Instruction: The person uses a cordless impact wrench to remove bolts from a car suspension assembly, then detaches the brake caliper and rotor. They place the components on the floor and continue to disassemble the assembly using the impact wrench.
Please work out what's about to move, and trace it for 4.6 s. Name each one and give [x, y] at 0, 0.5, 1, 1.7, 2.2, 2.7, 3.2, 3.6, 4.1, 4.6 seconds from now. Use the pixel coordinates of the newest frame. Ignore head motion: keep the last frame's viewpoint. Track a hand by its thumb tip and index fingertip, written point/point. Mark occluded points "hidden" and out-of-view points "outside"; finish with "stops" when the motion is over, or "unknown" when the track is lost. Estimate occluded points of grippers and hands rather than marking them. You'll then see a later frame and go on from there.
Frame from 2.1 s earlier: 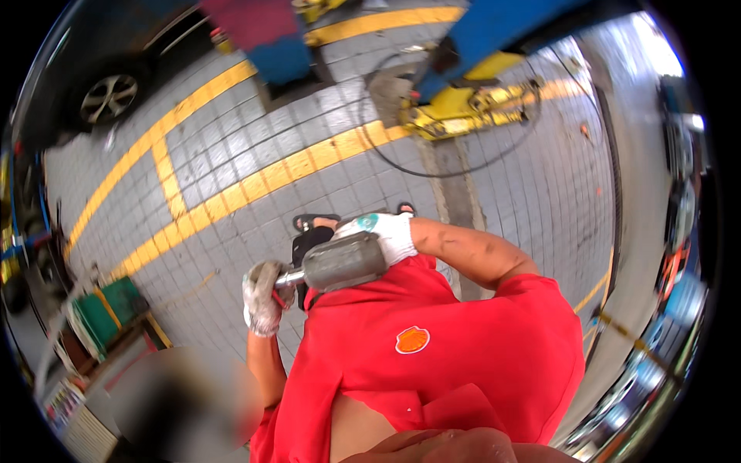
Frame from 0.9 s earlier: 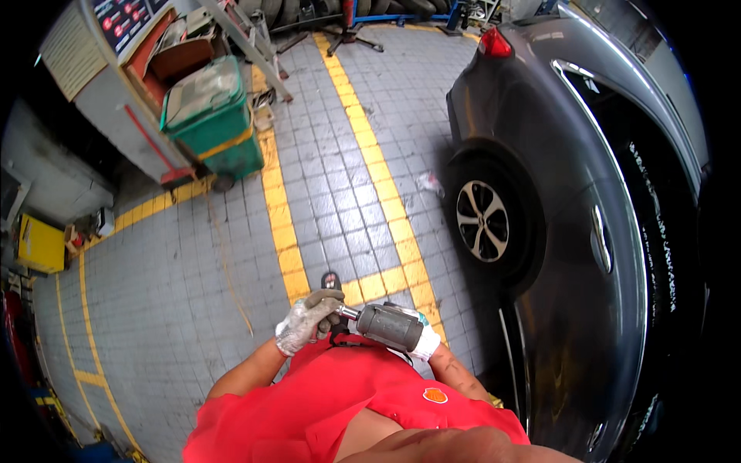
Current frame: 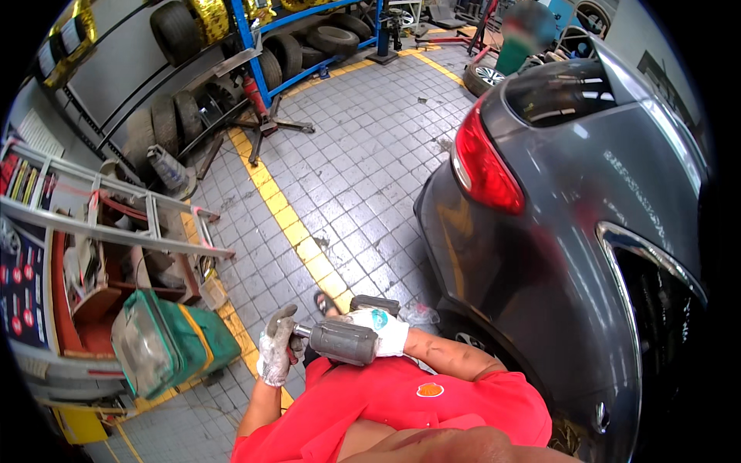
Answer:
cordless impact wrench: [345, 340] [370, 144] [377, 59] [456, 57] [450, 24] [438, 46] [446, 52] [445, 53] [440, 36] [436, 12]
shiny chrome socket: [300, 330] [342, 93] [363, 38] [400, 25] [417, 20] [420, 50] [422, 63] [421, 63] [421, 63] hidden
dull steel deep socket: hidden hidden hidden [401, 31] [418, 26] [417, 54] [417, 59] [416, 63] [431, 29] [429, 16]
left hand: [290, 318]/[297, 310] [339, 103]/[340, 109] [356, 43]/[357, 49] [399, 28]/[400, 31] [416, 23]/[418, 26] [420, 54]/[418, 56] [420, 66]/[417, 67] [419, 62]/[417, 64] [427, 29]/[429, 30] [424, 14]/[424, 16]
right hand: [349, 339]/[332, 328] [370, 138]/[357, 134] [380, 58]/[375, 57] [449, 55]/[455, 60] [445, 24]/[447, 27] [435, 45]/[436, 48] [443, 52]/[444, 53] [441, 52]/[442, 55] [437, 36]/[437, 36] [436, 12]/[433, 11]

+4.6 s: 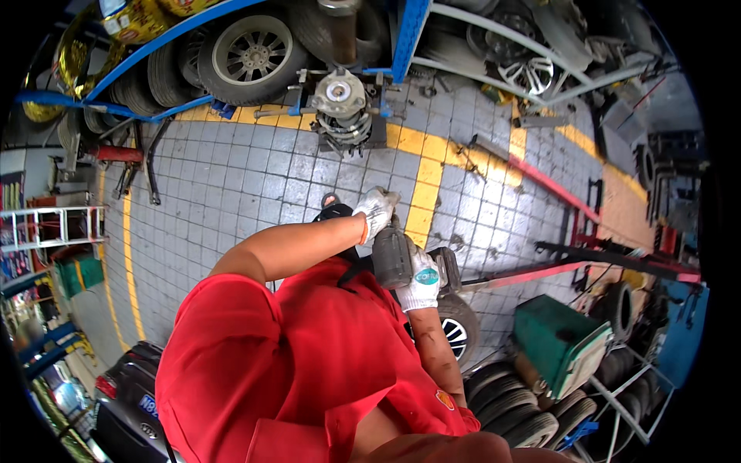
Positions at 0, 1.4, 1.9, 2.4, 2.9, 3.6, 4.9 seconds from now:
cordless impact wrench: [394, 258] [414, 128] [393, 91] [373, 79] [375, 92] [375, 104] [370, 111]
dull steel deep socket: [394, 220] [372, 110] [355, 95] [351, 95] hidden hidden [351, 103]
left hand: [397, 196]/[393, 200] [352, 98]/[357, 95] [358, 96]/[357, 91] [315, 96]/[308, 99] [338, 83]/[341, 97] [345, 85]/[348, 101] [343, 87]/[344, 104]
right hand: [394, 262]/[406, 240] [422, 121]/[405, 120] [392, 114]/[398, 103] [385, 92]/[388, 82] [382, 102]/[386, 93] [377, 112]/[384, 103] [374, 114]/[378, 103]

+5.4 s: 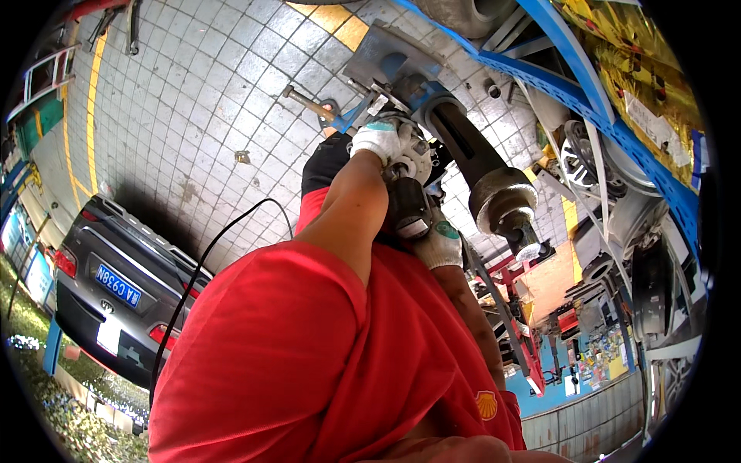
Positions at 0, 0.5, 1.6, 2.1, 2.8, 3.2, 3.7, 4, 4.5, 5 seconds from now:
cordless impact wrench: [409, 208] [407, 205] [415, 209] [416, 205] [417, 203] [458, 227] [442, 198] [437, 189] [452, 190] [442, 194]
dull steel deep socket: hidden hidden [402, 172] [400, 170] [400, 171] [429, 180] [412, 166] [408, 161] [423, 161] [414, 166]
left hand: [410, 126]/[393, 130] [408, 123]/[392, 125] [412, 125]/[403, 126] [413, 126]/[404, 128] [412, 125]/[401, 129] [412, 123]/[401, 128] [412, 122]/[403, 125] [413, 117]/[405, 123] [410, 129]/[411, 127] [417, 122]/[412, 126]
right hand: [409, 228]/[424, 196] [414, 226]/[426, 195] [413, 225]/[428, 191] [416, 224]/[430, 188] [422, 221]/[429, 191] [470, 225]/[463, 211] [425, 223]/[446, 206] [433, 209]/[450, 190] [452, 208]/[461, 186] [442, 214]/[453, 196]

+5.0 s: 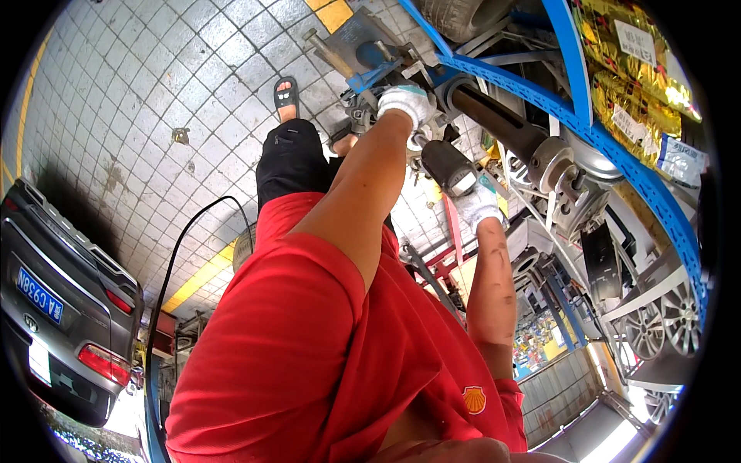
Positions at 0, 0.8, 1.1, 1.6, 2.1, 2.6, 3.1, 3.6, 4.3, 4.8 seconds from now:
cordless impact wrench: [448, 169] [446, 145] [462, 160] [480, 196] [471, 192] [458, 167] [454, 164] [449, 164] [449, 166] [472, 144]
dull steel deep socket: [420, 140] [418, 134] [422, 142] [428, 156] [418, 150] [418, 142] [414, 141] [407, 138] [413, 146] [429, 123]
spring compressor crank handle: [575, 190] [575, 190] [575, 190] [576, 172] [578, 126] [551, 171] [580, 163] [605, 104] [581, 179] [581, 179]
left hand: [431, 98]/[417, 103] [414, 115]/[412, 94] [474, 189]/[489, 145] [482, 169]/[481, 154] [478, 176]/[476, 168] [481, 178]/[479, 169] [482, 177]/[480, 170] [474, 172]/[473, 165] [483, 193]/[485, 181] [388, 144]/[384, 142]
right hand: [449, 188]/[457, 172] [450, 173]/[455, 151] [453, 162]/[461, 136] [583, 180]/[579, 160] [590, 107]/[598, 97] [495, 136]/[494, 112] [565, 211]/[581, 198] [595, 50]/[592, 37] [467, 221]/[480, 199] [459, 173]/[460, 150]

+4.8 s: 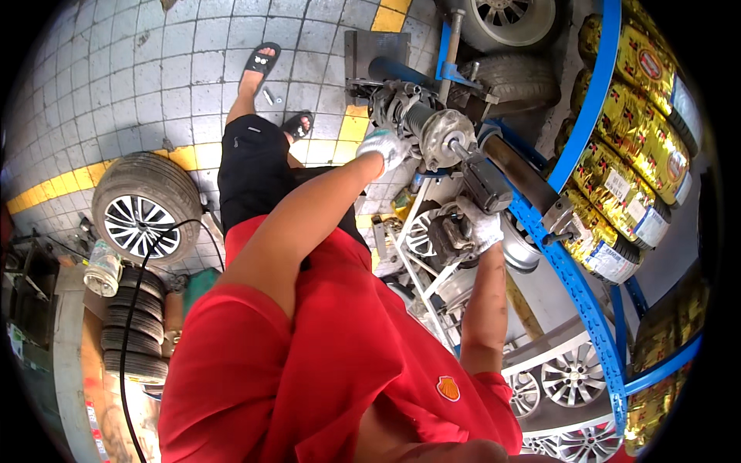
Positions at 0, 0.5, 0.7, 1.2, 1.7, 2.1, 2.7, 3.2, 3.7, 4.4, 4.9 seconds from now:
left hand: [408, 142]/[394, 139] [407, 126]/[399, 133] [406, 129]/[398, 136] [405, 128]/[398, 135] [404, 130]/[397, 136] stops
right hand: [460, 202]/[467, 185] [475, 201]/[477, 183] [470, 204]/[471, 181] [468, 203]/[472, 185] [467, 205]/[472, 187] [468, 207]/[476, 189] [464, 205]/[473, 188] [464, 204]/[473, 186] [465, 204]/[474, 185] stops

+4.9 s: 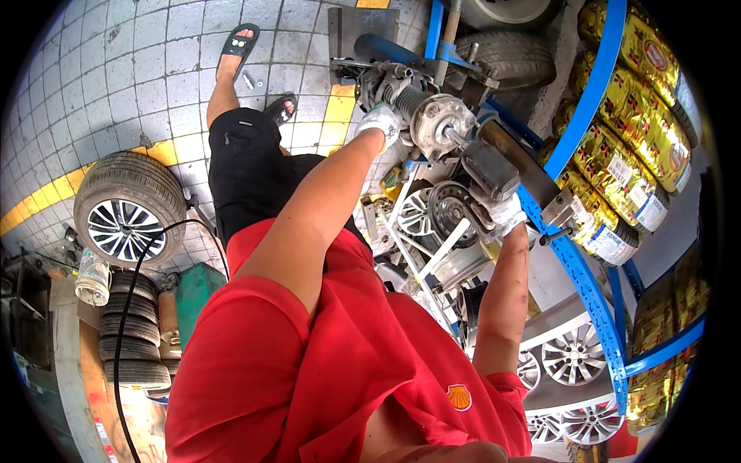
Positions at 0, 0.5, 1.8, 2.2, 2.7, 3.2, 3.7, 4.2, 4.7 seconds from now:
cordless impact wrench: [490, 171] [486, 168] [478, 171] [459, 242] [276, 265] [205, 215] [220, 131] [216, 171] [402, 241]
dull steel deep socket: [455, 137] [452, 135] [447, 134] [463, 189] [360, 148] [289, 127] [245, 117] [241, 146] [430, 193]
left hand: [398, 115]/[392, 120] [433, 142]/[453, 100] [441, 145]/[449, 111] [429, 119]/[445, 93] [426, 109]/[442, 90] [405, 114]/[449, 120] [421, 115]/[458, 130] [427, 105]/[463, 119] [418, 133]/[440, 97]
right hand: [473, 192]/[480, 170] [476, 192]/[473, 175] [459, 191]/[469, 180] [435, 243]/[453, 228] [259, 267]/[262, 268] [189, 212]/[198, 210] [213, 127]/[211, 129] [205, 169]/[212, 162] [384, 237]/[410, 222]

